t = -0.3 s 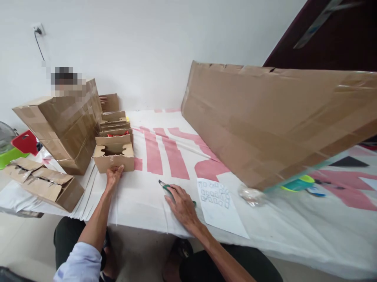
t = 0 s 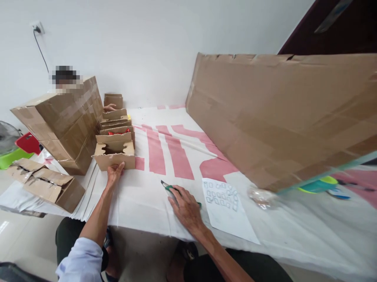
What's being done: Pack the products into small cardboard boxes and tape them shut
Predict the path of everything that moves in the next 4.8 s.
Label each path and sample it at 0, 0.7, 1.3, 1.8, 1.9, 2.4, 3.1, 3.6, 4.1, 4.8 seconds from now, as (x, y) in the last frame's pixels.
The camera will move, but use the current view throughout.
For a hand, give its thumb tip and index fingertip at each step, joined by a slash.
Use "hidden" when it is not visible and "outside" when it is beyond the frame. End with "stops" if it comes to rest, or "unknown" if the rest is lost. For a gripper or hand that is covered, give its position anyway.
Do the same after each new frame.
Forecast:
open small cardboard box: (115, 154) (115, 145) (115, 141) (118, 135) (118, 135) (117, 137) (117, 144) stops
taped small cardboard box: (57, 190) (57, 190) (57, 190) (57, 190) (57, 190) (57, 190) (60, 194) (81, 200) (90, 198) hidden
left hand: (124, 162)/(123, 170) (125, 151)/(123, 159) (123, 148)/(123, 154) (124, 143)/(123, 145) (125, 142)/(123, 144) (128, 144)/(126, 143) (68, 205)/(58, 190) (70, 202)/(58, 189) (65, 207)/(66, 186) unknown
right hand: (171, 196)/(168, 189) (172, 196)/(168, 189) (172, 195)/(168, 189) (172, 196)/(167, 188) (172, 195)/(168, 188) (172, 196)/(167, 190) (174, 202)/(170, 195) (175, 202)/(170, 195) stops

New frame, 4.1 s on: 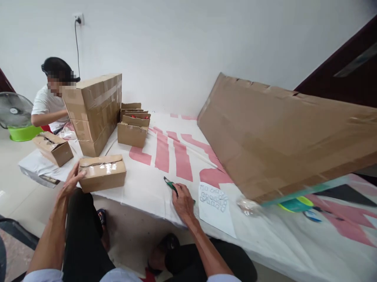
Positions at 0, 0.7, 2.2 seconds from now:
taped small cardboard box: (103, 173) hidden (143, 177)
right hand: (175, 190)/(170, 184) (176, 192)/(172, 186) (130, 178)/(128, 179)

